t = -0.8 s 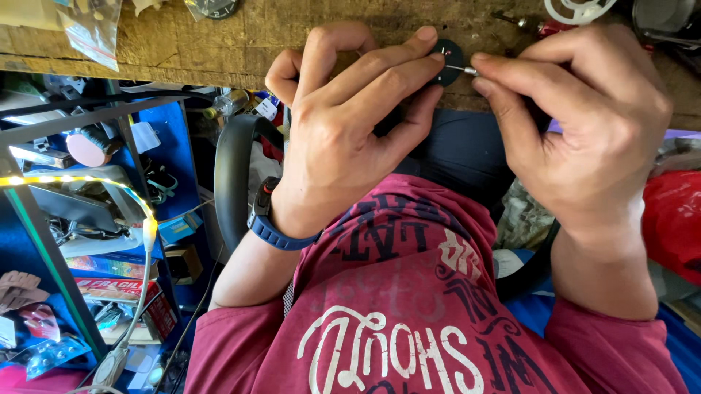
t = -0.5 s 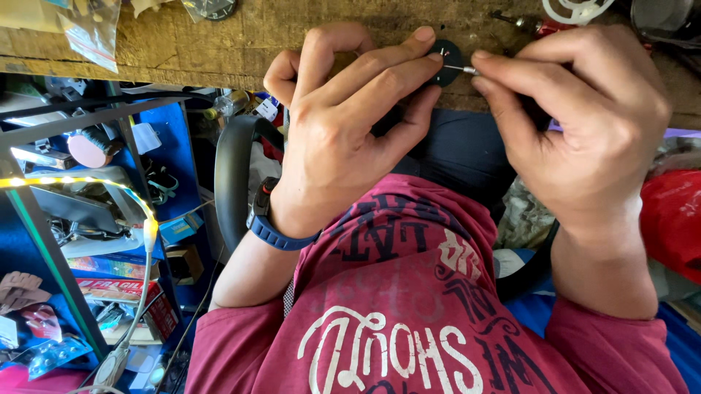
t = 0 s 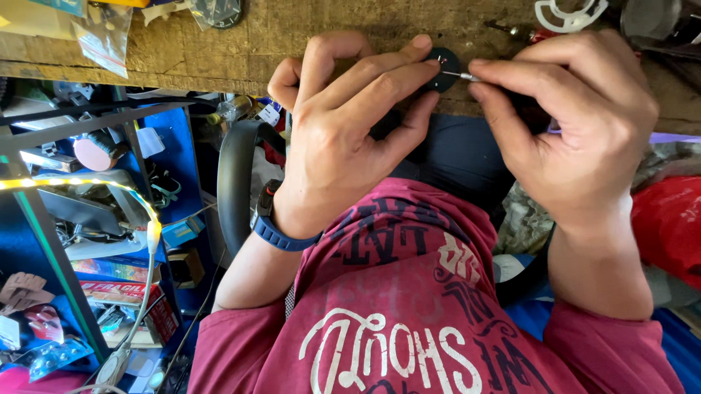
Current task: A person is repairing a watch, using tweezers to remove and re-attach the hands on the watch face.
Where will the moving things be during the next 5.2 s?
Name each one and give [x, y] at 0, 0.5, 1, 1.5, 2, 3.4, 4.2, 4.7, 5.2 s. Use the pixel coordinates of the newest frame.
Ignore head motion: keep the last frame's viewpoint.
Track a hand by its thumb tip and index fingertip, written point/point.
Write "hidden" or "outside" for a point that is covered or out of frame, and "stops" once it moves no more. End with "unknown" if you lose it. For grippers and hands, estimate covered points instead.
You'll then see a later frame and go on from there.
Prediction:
small black watch dial: [441, 69] [440, 72] [443, 65] [486, 81] [489, 52] [486, 75] [494, 103] [482, 76] [451, 33]
thin metal tweezers: [467, 77] [518, 81] [507, 90] [562, 60] [541, 77] [522, 73] [529, 116] [524, 66] [530, 26]
left hand: [429, 81]/[437, 65] [430, 86]/[437, 37] [434, 94]/[426, 15] [443, 99]/[467, 66] [453, 76]/[462, 55] [462, 106]/[470, 102] [472, 154]/[476, 36] [460, 132]/[479, 50] [428, 82]/outside
right hand: [474, 64]/[479, 64] [508, 83]/[511, 66] [482, 73]/[480, 73] [510, 58]/[503, 57] [490, 83]/[535, 38] [485, 73]/[511, 34] [504, 104]/[503, 58] [474, 66]/[498, 21] [482, 24]/[482, 16]

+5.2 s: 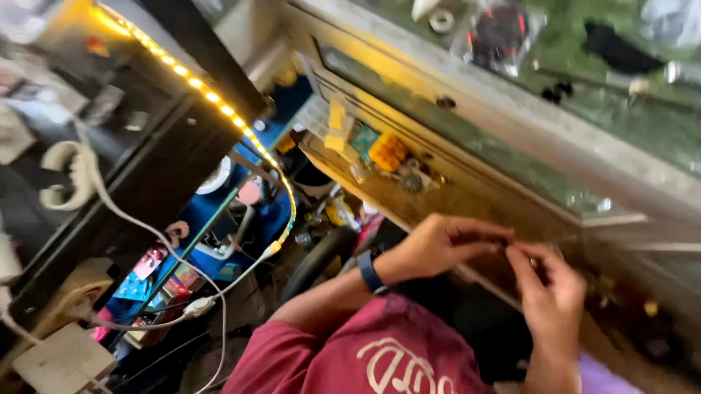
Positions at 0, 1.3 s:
thin metal tweezers: [532, 263] [488, 245]
left hand: [496, 252]/[513, 234] [424, 216]/[441, 205]
right hand: [515, 252]/[515, 250] [484, 229]/[485, 226]

